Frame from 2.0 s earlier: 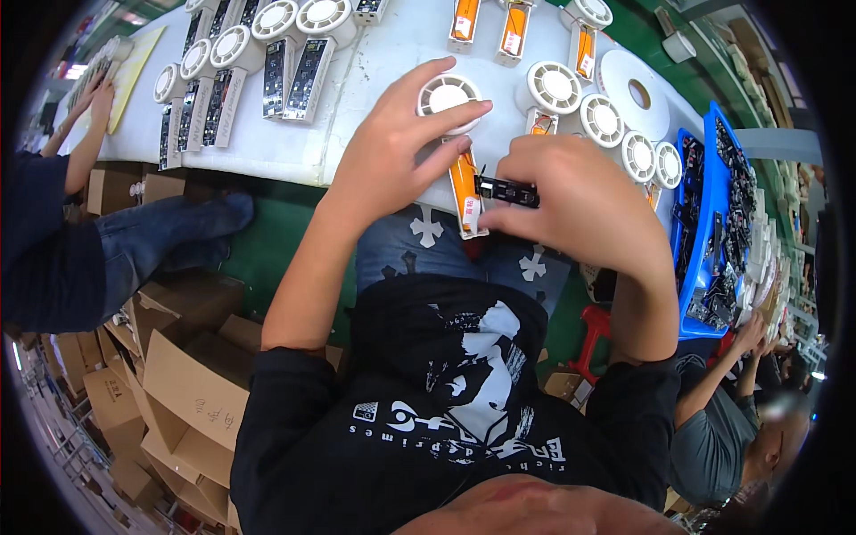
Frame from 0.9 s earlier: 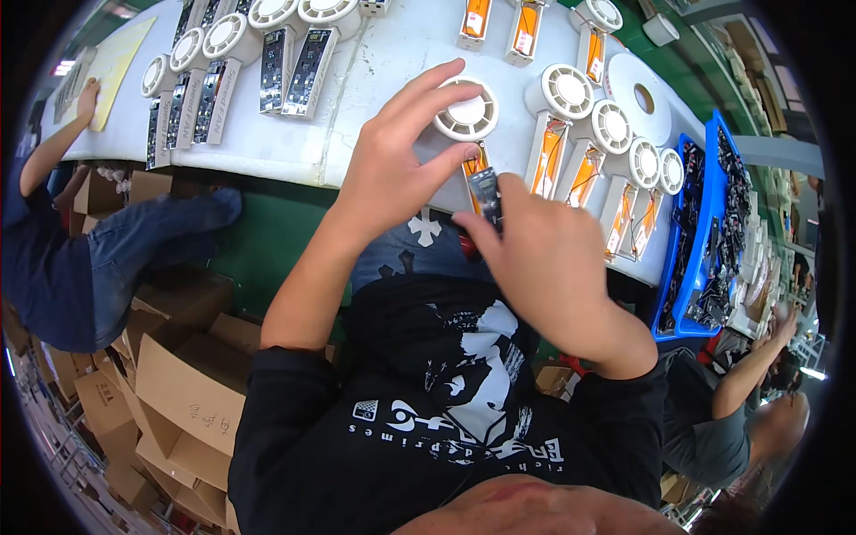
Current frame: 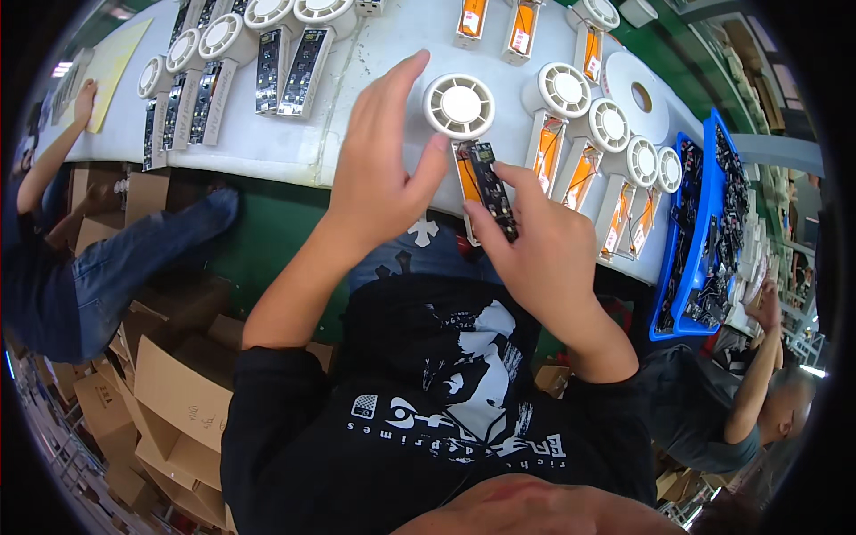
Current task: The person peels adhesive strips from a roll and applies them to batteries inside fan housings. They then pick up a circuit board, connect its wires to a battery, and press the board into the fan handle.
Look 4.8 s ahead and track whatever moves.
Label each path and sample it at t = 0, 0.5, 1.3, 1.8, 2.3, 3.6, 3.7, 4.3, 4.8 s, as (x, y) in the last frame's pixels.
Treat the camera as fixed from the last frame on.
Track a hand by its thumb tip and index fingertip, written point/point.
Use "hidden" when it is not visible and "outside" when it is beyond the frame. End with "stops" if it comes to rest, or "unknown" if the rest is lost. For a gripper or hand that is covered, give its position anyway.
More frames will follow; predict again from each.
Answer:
white handheld fan housing: (467, 144) (470, 145) (446, 110) (303, 51) (318, 40) stops
black circuit board: (492, 191) (475, 194) (435, 140) (298, 80) (309, 80) stops
black circuit board: hidden hidden hidden hidden hidden (438, 199) (408, 160) (431, 126) (409, 127)
left hand: (450, 152)/(443, 73) (463, 165)/(443, 67) (433, 165)/(436, 108) (316, 94)/(307, 61) (451, 49)/(434, 19) (456, 205)/(456, 176) (439, 176)/(441, 151) (430, 134)/(459, 120) (409, 132)/(433, 113)
right hand: (472, 212)/(500, 175) (473, 251)/(489, 183) (448, 233)/(463, 169) (554, 214)/(566, 179) (716, 258)/(719, 258) (506, 177)/(524, 136) (495, 160)/(513, 122) (492, 137)/(497, 122) (470, 143)/(472, 131)

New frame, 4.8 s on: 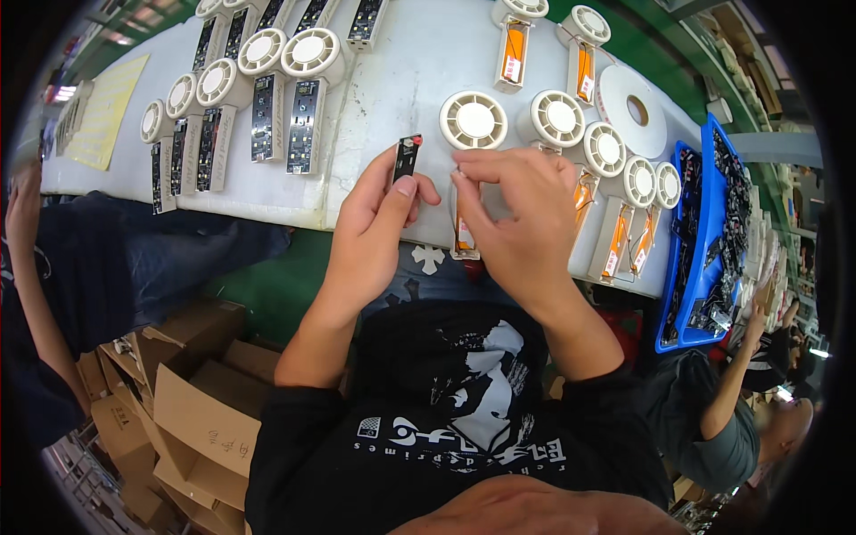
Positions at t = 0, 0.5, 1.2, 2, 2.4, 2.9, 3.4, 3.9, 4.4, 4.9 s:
black circuit board: (404, 167) (413, 202) (429, 178) (423, 205) (423, 229) (413, 229) (413, 218) (414, 191) (431, 192) (441, 186)
white handheld fan housing: outside outside outside outside outside outside (466, 16) (438, 38) stops
left hand: (404, 173)/(426, 150) (404, 176)/(442, 173) (420, 183)/(438, 172) (412, 210)/(426, 209) outside outside (443, 58)/(455, 18) (415, 190)/(403, 154) (425, 194)/(427, 174) (432, 191)/(437, 153)
right hand: (464, 180)/(465, 169) (457, 176)/(454, 160) (457, 180)/(460, 167) (456, 211)/(454, 192) (457, 215)/(455, 196) (452, 223)/(445, 208) (454, 217)/(445, 194) (486, 219)/(489, 196) (465, 187)/(469, 172) (470, 177)/(469, 160)

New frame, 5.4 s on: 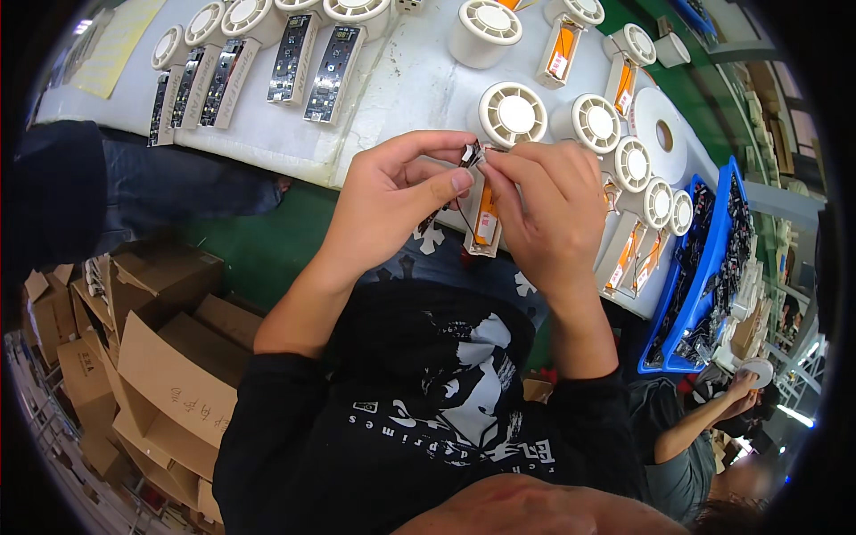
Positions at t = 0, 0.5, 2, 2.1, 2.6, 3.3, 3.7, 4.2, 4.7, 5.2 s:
black circuit board: (464, 163) (452, 189) (544, 202) (548, 197) (549, 218) (548, 194) (504, 213) (521, 226) (512, 198) (505, 204)
left hand: (460, 175)/(470, 139) (459, 188)/(470, 154) (496, 176)/(539, 125) (505, 169)/(541, 126) (510, 164)/(529, 121) (492, 174)/(522, 128) (499, 164)/(513, 117) (469, 196)/(518, 170) (477, 172)/(471, 74) (485, 172)/(484, 70)
right hand: (492, 170)/(498, 158) (492, 177)/(496, 159) (541, 216)/(541, 182) (546, 211)/(545, 179) (524, 236)/(537, 209) (517, 204)/(549, 200) (479, 228)/(518, 243) (496, 236)/(533, 220) (486, 218)/(515, 188) (475, 257)/(505, 179)

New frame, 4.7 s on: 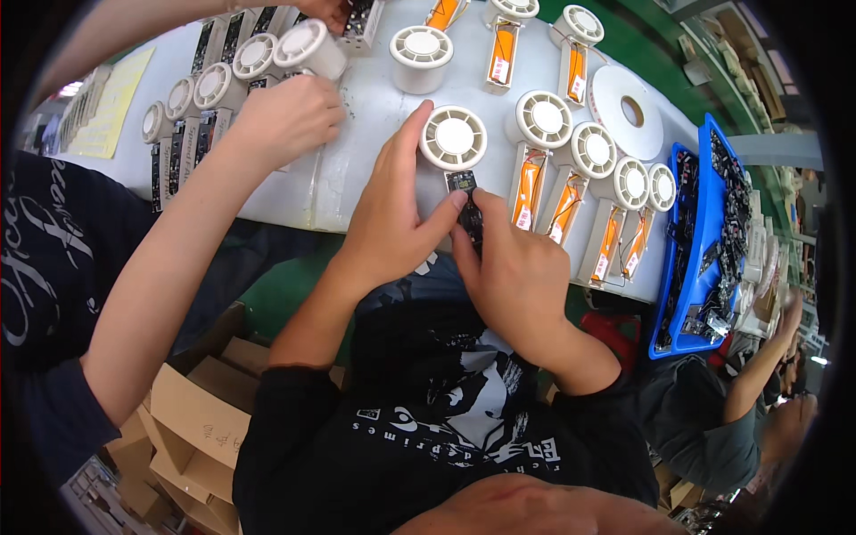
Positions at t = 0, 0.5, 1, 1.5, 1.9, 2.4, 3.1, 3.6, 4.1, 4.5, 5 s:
white handheld fan housing: (460, 175) (457, 170) (452, 160) (286, 106) (292, 97) stops
black circuit board: (468, 211) (462, 218) (447, 213) (290, 149) hidden hidden (289, 140) stops
white handheld fan housing: outside outside outside outside outside outside outside (385, 27) stops
white handheld fan housing: (507, 24) (507, 24) (507, 24) (507, 24) (507, 24) (507, 24) (507, 24) outside (407, 171) (448, 178) (448, 178)
black circuit board: hidden hidden (709, 258) (709, 258) (709, 258) (709, 258) (709, 258) (709, 258) (714, 259) (576, 301) (358, 275)
left hand: (443, 190)/(414, 102) (450, 190)/(428, 93) (441, 227)/(448, 167) (300, 165)/(280, 120) (390, 2)/outside outside (427, 22)/outside outside (421, 160)/(429, 101) (464, 279)/(468, 238) (388, 268)/(428, 236)
right hand: (459, 233)/(481, 200) (456, 272)/(468, 193) (476, 294)/(479, 241) (531, 279)/(529, 267) (564, 281)/(571, 271) (609, 294)/(618, 288) (605, 300)/(615, 293) (721, 321)/(726, 312) (717, 278)/(721, 263) (592, 327)/(616, 319) (462, 270)/(466, 242)

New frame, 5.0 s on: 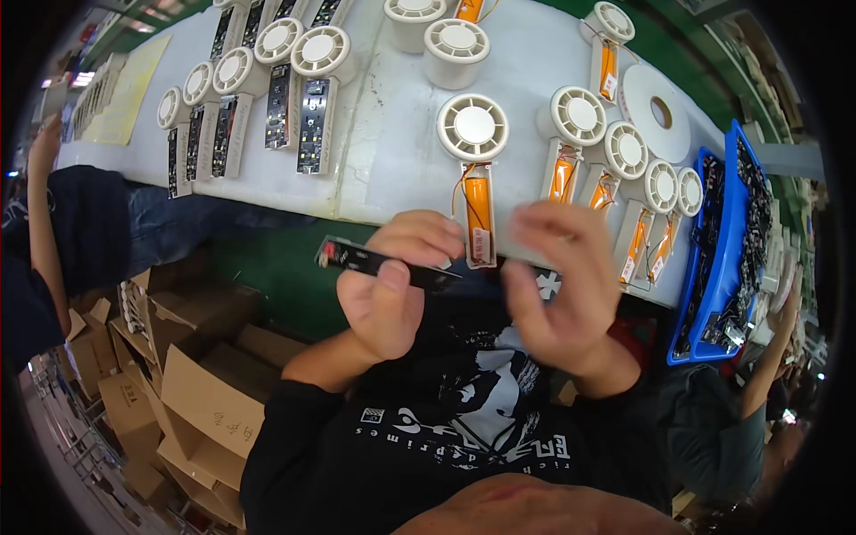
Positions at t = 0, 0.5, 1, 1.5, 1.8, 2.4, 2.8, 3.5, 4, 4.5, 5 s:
black circuit board: (388, 266) (435, 206) (435, 191) (424, 199) (420, 211) (434, 204) (436, 210) (436, 223) (438, 225) (437, 222) (429, 228)
left hand: (421, 261)/(463, 230) (454, 227)/(484, 196) (451, 204)/(471, 170) (441, 206)/(461, 169) (416, 203)/(453, 172) (438, 216)/(451, 174) (442, 219)/(452, 174) (444, 222)/(449, 176) (446, 228)/(447, 183) (447, 227)/(445, 179) (438, 226)/(447, 192)
right hand: (496, 265)/(502, 237) (503, 183)/(513, 176) (492, 194)/(503, 198) (476, 210)/(487, 202) (479, 218)/(478, 190) (487, 198)/(477, 166) (492, 196)/(483, 163) (480, 200)/(473, 174) (480, 198)/(471, 171) (480, 206)/(465, 169) (479, 207)/(463, 184)

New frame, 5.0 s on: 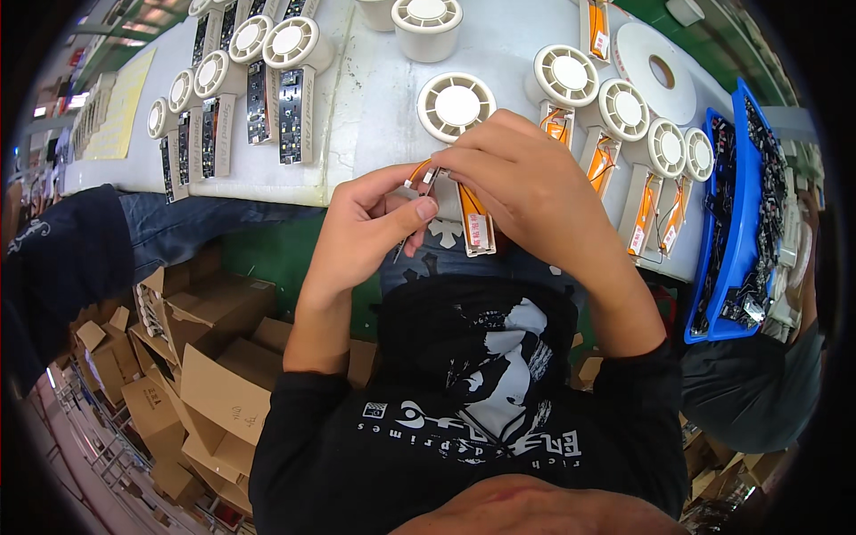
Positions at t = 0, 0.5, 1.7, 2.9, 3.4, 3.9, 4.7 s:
black circuit board: (419, 209) (414, 206) (416, 206) (417, 216) (464, 226) (510, 177) (519, 201)
left hand: (426, 205)/(435, 170) (430, 217)/(439, 189) (417, 192)/(432, 164) (424, 219)/(439, 185) (466, 276)/(474, 176) (455, 168)/(470, 110) (460, 151)/(487, 100)
right hand: (466, 182)/(443, 160) (470, 188)/(449, 172) (449, 177)/(452, 161) (456, 200)/(442, 180) (489, 237)/(504, 208) (510, 201)/(538, 191) (498, 220)/(523, 190)

